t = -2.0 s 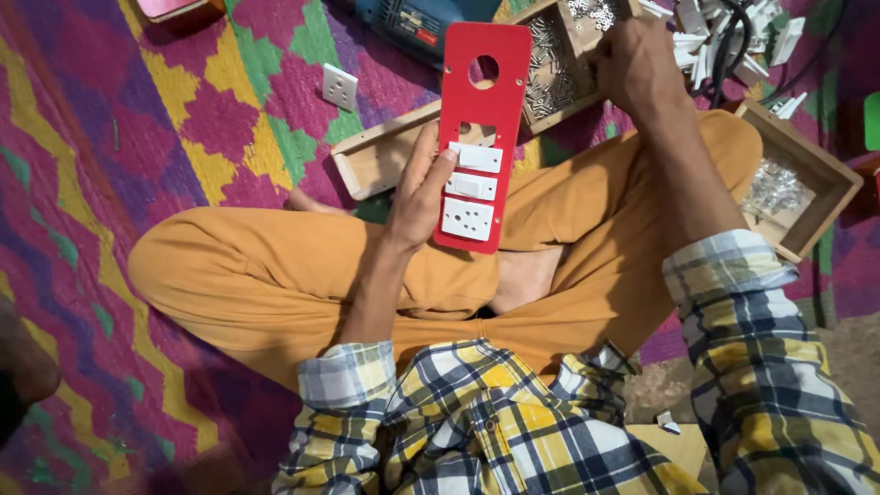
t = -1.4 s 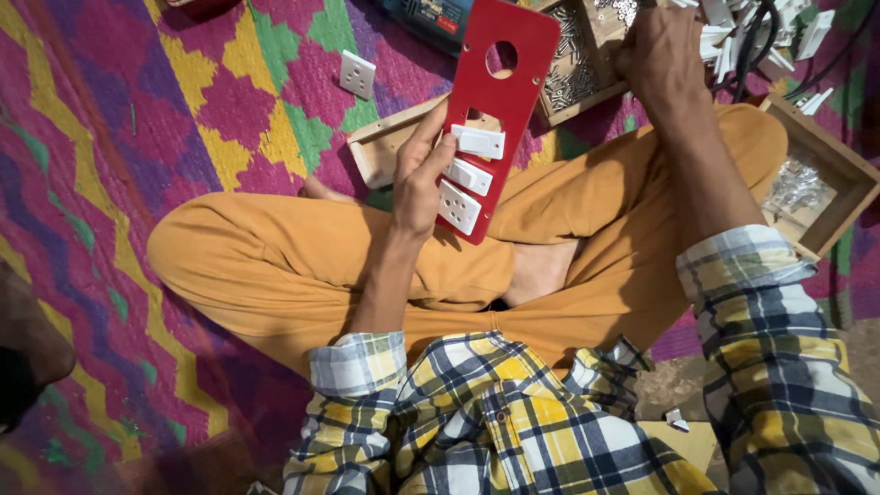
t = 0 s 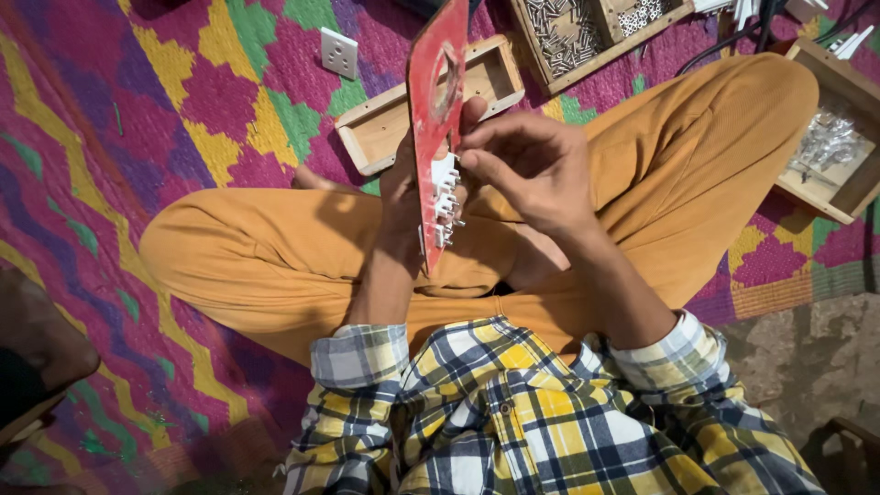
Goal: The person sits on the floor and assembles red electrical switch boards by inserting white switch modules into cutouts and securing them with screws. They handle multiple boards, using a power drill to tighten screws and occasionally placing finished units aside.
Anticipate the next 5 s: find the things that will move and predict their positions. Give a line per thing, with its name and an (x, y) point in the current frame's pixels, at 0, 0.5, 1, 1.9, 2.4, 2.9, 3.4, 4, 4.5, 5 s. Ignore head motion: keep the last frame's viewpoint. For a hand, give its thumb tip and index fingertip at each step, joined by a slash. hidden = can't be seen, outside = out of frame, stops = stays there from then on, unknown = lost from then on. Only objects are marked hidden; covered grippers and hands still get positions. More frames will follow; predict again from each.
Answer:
red switch board plate: (437, 140) (414, 138) (445, 107) (492, 105) (498, 106) (488, 112) (486, 113) (504, 107) (508, 108) (498, 118)
white switch module: hidden hidden hidden (519, 109) (509, 113) (492, 109) (491, 110) (508, 110) (513, 116) (499, 103)
left hand: (409, 128)/(447, 86) (413, 132)/(431, 91) (423, 112)/(442, 72) (490, 133)/(486, 91) (493, 138)/(495, 96) (467, 116)/(475, 100) (467, 122)/(479, 106) (485, 129)/(504, 107) (487, 132)/(501, 100) (483, 125)/(503, 120)
right hand: (472, 157)/(473, 142) (450, 182)/(458, 140) (629, 33)/outside (544, 100)/(542, 83) (535, 110)/(540, 100) (559, 31)/(544, 5) (559, 29)/(563, 17) (502, 138)/(504, 110) (507, 130)/(506, 107) (533, 130)/(533, 114)

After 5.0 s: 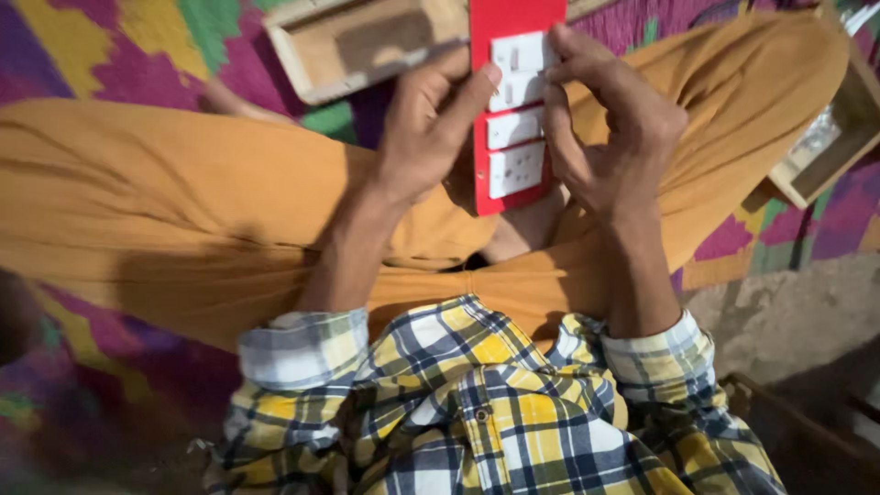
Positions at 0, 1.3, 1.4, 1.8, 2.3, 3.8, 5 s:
red switch board plate: (517, 71) (530, 99) (530, 104) (545, 80) (506, 74) (439, 113) (529, 100)
white switch module: (523, 52) hidden hidden (550, 58) (499, 88) (449, 128) (524, 98)
left hand: (498, 76)/(519, 75) (508, 74)/(521, 68) (513, 76)/(521, 63) (523, 95)/(535, 68) (470, 69)/(494, 28) (414, 64)/(483, 57) (498, 72)/(507, 27)
right hand: (557, 96)/(564, 76) (537, 73)/(551, 57) (537, 73)/(562, 58) (531, 72)/(576, 50) outside (471, 139)/(477, 112) outside

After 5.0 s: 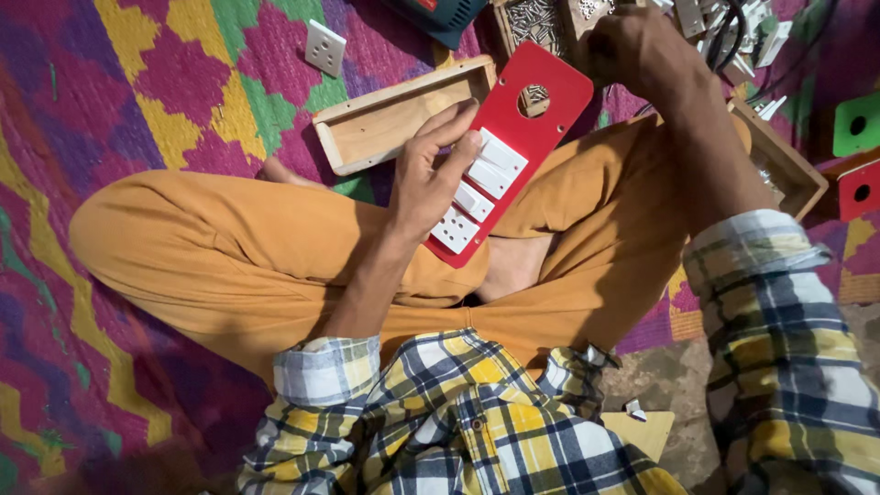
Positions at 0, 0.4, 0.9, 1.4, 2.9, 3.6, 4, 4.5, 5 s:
red switch board plate: (505, 154) (487, 161) (466, 201) (458, 211) (446, 212) (458, 187) (474, 192) stops
white switch module: (500, 153) (476, 161) (473, 208) (466, 219) (452, 204) (463, 199) stops
left hand: (477, 135)/(480, 104) (457, 159)/(483, 107) (444, 177)/(500, 169) (443, 187)/(486, 176) (451, 203)/(480, 183) (442, 176)/(480, 166) (459, 187)/(488, 164) (462, 197)/(485, 173) (463, 199)/(483, 175)
right hand: (590, 58)/(593, 57) (571, 125)/(577, 126) (505, 204)/(529, 180) (495, 211)/(490, 197) (536, 184)/(531, 149) (495, 196)/(495, 185) (496, 188)/(495, 178) (492, 195)/(501, 181) (490, 196)/(496, 183)

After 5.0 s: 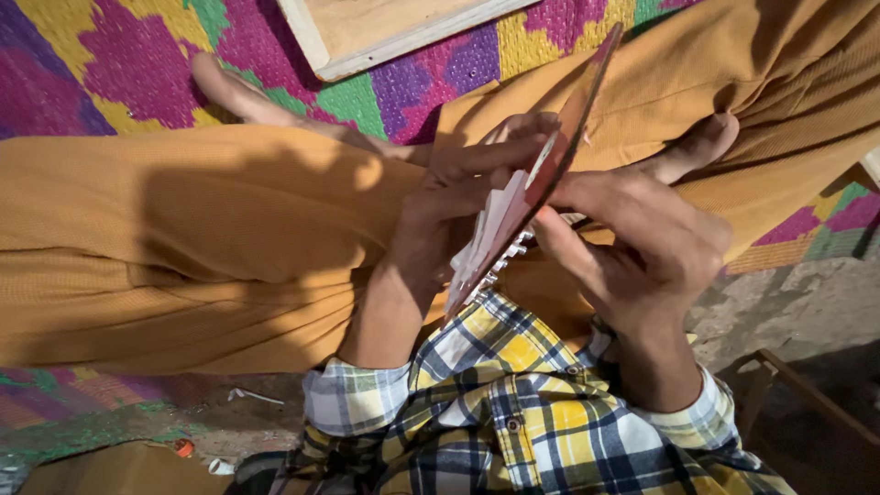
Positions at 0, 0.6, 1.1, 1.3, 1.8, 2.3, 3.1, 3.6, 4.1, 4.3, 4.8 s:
red switch board plate: (523, 193) (510, 183) (473, 181) (461, 188) (510, 125) (501, 114) (517, 92) (486, 149) (494, 164) (506, 153) (501, 170)
white switch module: (507, 195) (509, 204) (484, 199) (476, 203) (507, 119) (503, 122) (516, 106) (479, 132) (499, 151) (508, 139) (498, 155)
left hand: (498, 195)/(536, 163) (502, 172)/(545, 145) (481, 162)/(531, 129) (476, 155)/(526, 125) (470, 143)/(487, 97) (518, 141)/(493, 92) (530, 132)/(495, 88) (480, 141)/(492, 69) (463, 156)/(531, 109) (470, 135)/(507, 149) (478, 151)/(523, 140)
right hand: (542, 207)/(557, 189) (536, 223)/(570, 176) (519, 220)/(534, 185) (503, 221)/(517, 185) outside outside (557, 108)/(566, 90) outside (608, 123)/(620, 113) (544, 166)/(578, 120) (531, 175)/(538, 152)

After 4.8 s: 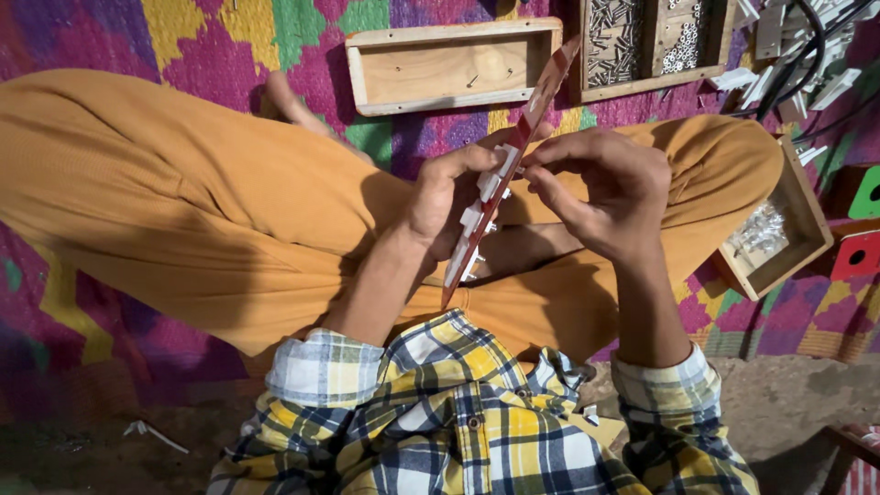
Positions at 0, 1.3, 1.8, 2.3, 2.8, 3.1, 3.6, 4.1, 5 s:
left hand: (488, 154)/(523, 152) (492, 149)/(514, 155) (489, 145)/(515, 157) (490, 147)/(524, 144) (491, 147)/(519, 157) (492, 151)/(518, 165) (500, 150)/(520, 160) (502, 150)/(515, 152) (498, 145)/(536, 138)
right hand: (535, 169)/(543, 150) (527, 170)/(549, 143) (523, 174)/(564, 142) (523, 173)/(567, 144) (527, 175)/(583, 126) (526, 173)/(588, 138) (527, 182)/(589, 143) (536, 174)/(593, 138) (544, 179)/(549, 164)

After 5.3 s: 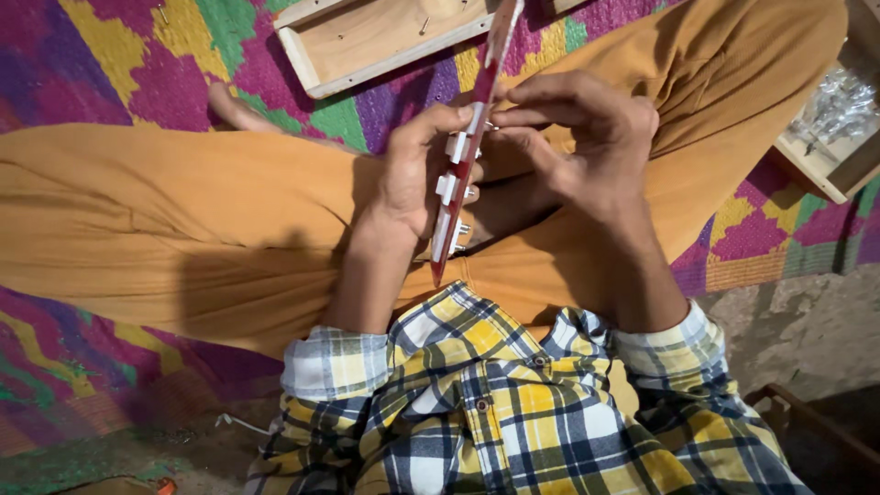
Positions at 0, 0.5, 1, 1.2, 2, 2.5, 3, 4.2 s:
red switch board plate: (474, 135) (479, 138) (473, 139) (473, 139) (454, 147) (450, 135) (454, 141) (430, 88)
white switch module: (474, 118) (479, 129) (474, 125) (475, 127) (457, 127) (452, 116) (456, 116) (434, 86)
left hand: (461, 107)/(489, 112) (468, 119)/(479, 132) (459, 113)/(498, 102) (456, 118)/(494, 105) (436, 114)/(485, 95) (429, 111)/(477, 92) (437, 108)/(476, 89) (463, 120)/(405, 61)
right hand: (512, 125)/(517, 89) (515, 135)/(511, 120) (499, 132)/(505, 118) (506, 131)/(503, 114) outside (539, 39)/(519, 10) outside outside

